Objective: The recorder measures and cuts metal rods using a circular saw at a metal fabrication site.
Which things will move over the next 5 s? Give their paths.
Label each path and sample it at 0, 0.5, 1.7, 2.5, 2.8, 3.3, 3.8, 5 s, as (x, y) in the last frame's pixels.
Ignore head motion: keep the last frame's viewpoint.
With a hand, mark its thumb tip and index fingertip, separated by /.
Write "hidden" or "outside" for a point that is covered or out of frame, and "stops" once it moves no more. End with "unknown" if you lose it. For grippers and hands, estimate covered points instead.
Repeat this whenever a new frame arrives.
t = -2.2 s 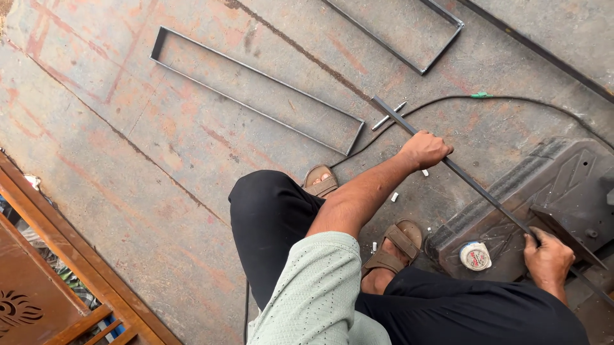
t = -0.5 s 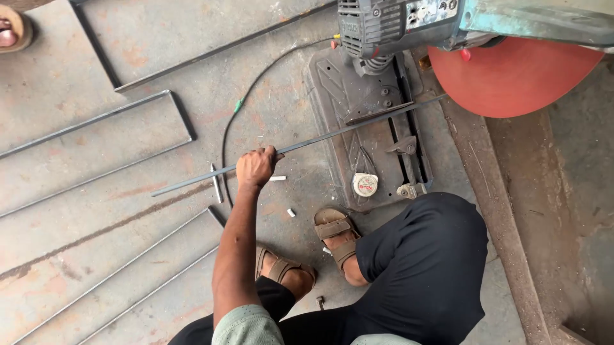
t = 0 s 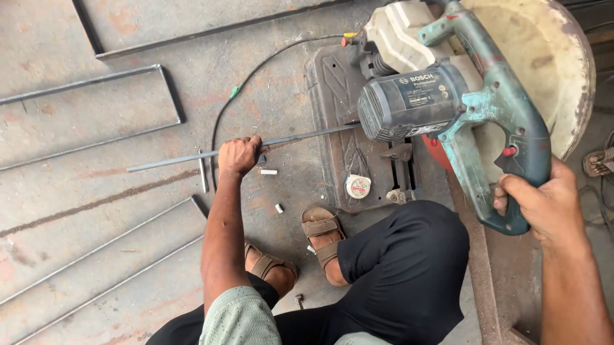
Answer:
flat steel bar: (264, 145) (255, 137) (272, 120) (262, 128) (263, 128) (261, 127) (264, 124) (255, 123)
Bosch chop saw with red blade: (436, 101) (430, 100) (425, 97) (414, 104) (411, 103) (408, 105) (405, 99) outside
left hand: (265, 144)/(251, 145) (267, 140)/(252, 140) (269, 124)/(254, 123) (261, 131)/(245, 133) (260, 133)/(245, 134) (259, 132)/(244, 132) (258, 130)/(243, 130) (252, 130)/(239, 130)
right hand: (505, 177)/(510, 157) (488, 182)/(489, 169) (486, 181)/(488, 170) (463, 191)/(473, 173) (461, 190)/(471, 169) (459, 191)/(467, 176) (453, 179)/(458, 170) (518, 63)/(560, 20)

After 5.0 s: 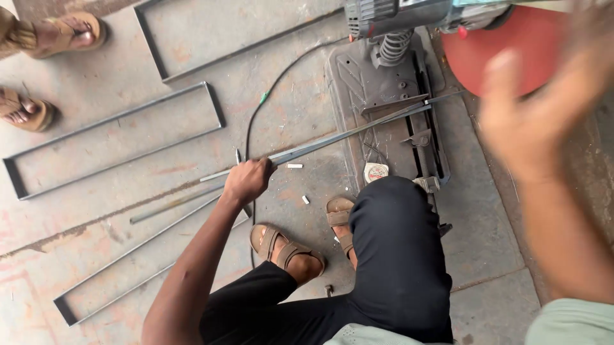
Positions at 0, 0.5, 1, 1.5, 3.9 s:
flat steel bar: (276, 162) (311, 139) (310, 145) (303, 146) (246, 169)
left hand: (274, 168)/(265, 170) (240, 189)/(233, 193) (243, 196)/(237, 208) (241, 199)/(235, 190) (236, 176)/(229, 177)
right hand: (475, 81)/(499, 38) (367, 117)/(371, 103) (367, 116)/(373, 99) (366, 113)/(369, 97) (355, 68)/(340, 34)

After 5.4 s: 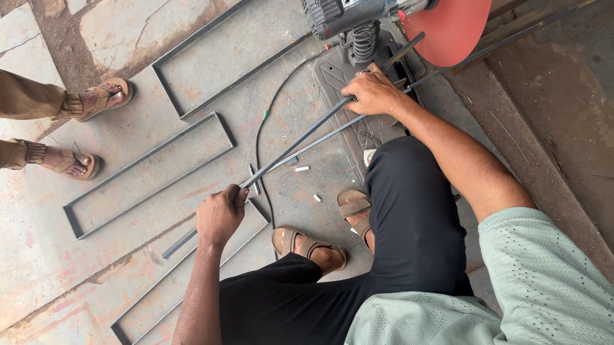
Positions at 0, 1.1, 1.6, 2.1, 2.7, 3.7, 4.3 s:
flat steel bar: (296, 144) (280, 144) (285, 149) (283, 210) (275, 244) stops
flat steel bar: (326, 137) (326, 137) (326, 137) (326, 137) (326, 137) (222, 156) (311, 170)
long flat steel bar: (499, 45) (499, 45) (499, 45) (499, 45) (499, 45) (499, 45) (334, 165)
left hand: (247, 189)/(240, 194) (229, 176)/(227, 175) (214, 191)/(211, 186) (246, 234)/(239, 223) (309, 206)/(297, 187) (228, 223)/(227, 218) (292, 193)/(293, 192)
right hand: (347, 107)/(349, 102) (349, 100)/(353, 89) (342, 121)/(350, 109) (336, 187)/(342, 180) (409, 126)/(409, 128) (318, 204)/(318, 207) (374, 150)/(372, 143)

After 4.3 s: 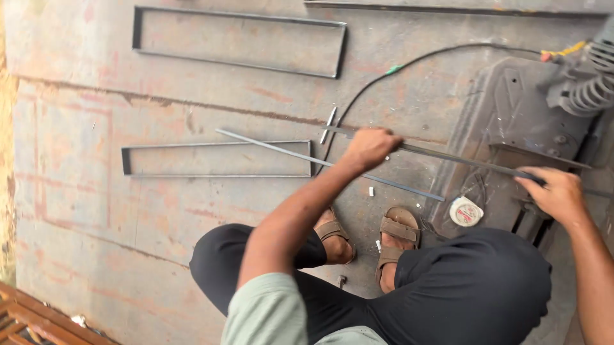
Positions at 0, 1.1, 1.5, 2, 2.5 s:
flat steel bar: (460, 160) (451, 155) (480, 167) (468, 161) (454, 159)
long flat steel bar: (470, 163) (466, 157) (492, 170) (483, 164) (473, 160)
Bosch chop saw with red blade: (566, 110) (566, 110) (566, 110) (566, 110) outside
left hand: (398, 147)/(398, 146) (416, 138)/(416, 140) (434, 157)/(423, 154) (412, 156)/(395, 151) (382, 149)/(367, 144)
right hand: (514, 178)/(520, 169) (533, 179)/(538, 171) (541, 190)/(552, 176) unknown

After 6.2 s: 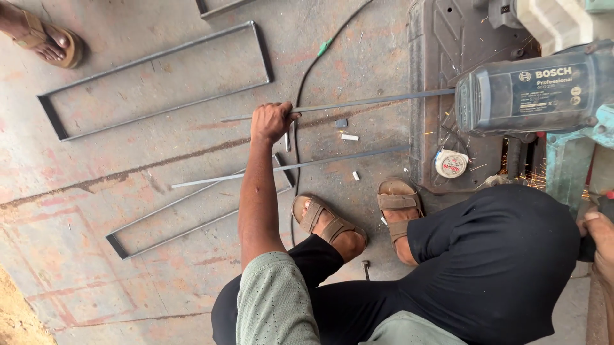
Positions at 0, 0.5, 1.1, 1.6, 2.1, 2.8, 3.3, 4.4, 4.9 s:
flat steel bar: (369, 102) (351, 93) (382, 91) stops
long flat steel bar: (369, 102) (353, 99) (342, 135) (371, 120) (367, 119) (361, 117) (357, 118) outside (226, 153)
Bosch chop saw with red blade: (537, 96) (573, 55) outside stops
left hand: (300, 113)/(285, 114) (282, 121)/(273, 107) (252, 179)/(243, 171) (274, 169)/(266, 176) (278, 176)/(271, 170) (273, 174)/(262, 164) (263, 175)/(260, 163) (301, 82)/(328, 89) (216, 174)/(194, 180)

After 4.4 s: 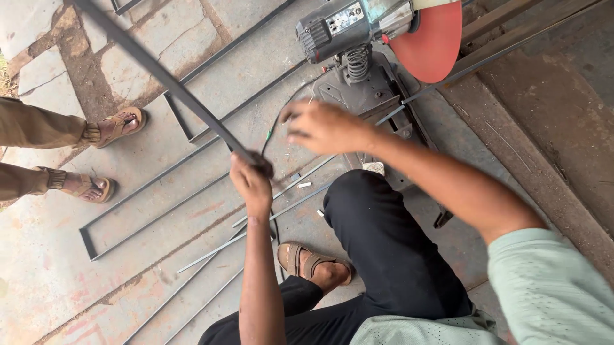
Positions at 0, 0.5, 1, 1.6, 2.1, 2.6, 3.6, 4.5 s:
long flat steel bar: (173, 84) (222, 239) (244, 228) (287, 167) (289, 175) (288, 174) (289, 166) (302, 192)
left hand: (238, 160)/(258, 162) (215, 255)/(202, 268) (240, 238)/(232, 241) (233, 223)/(227, 220) (243, 230)/(240, 229) (245, 227)/(240, 222) (237, 217)/(232, 216) (261, 223)/(254, 222)

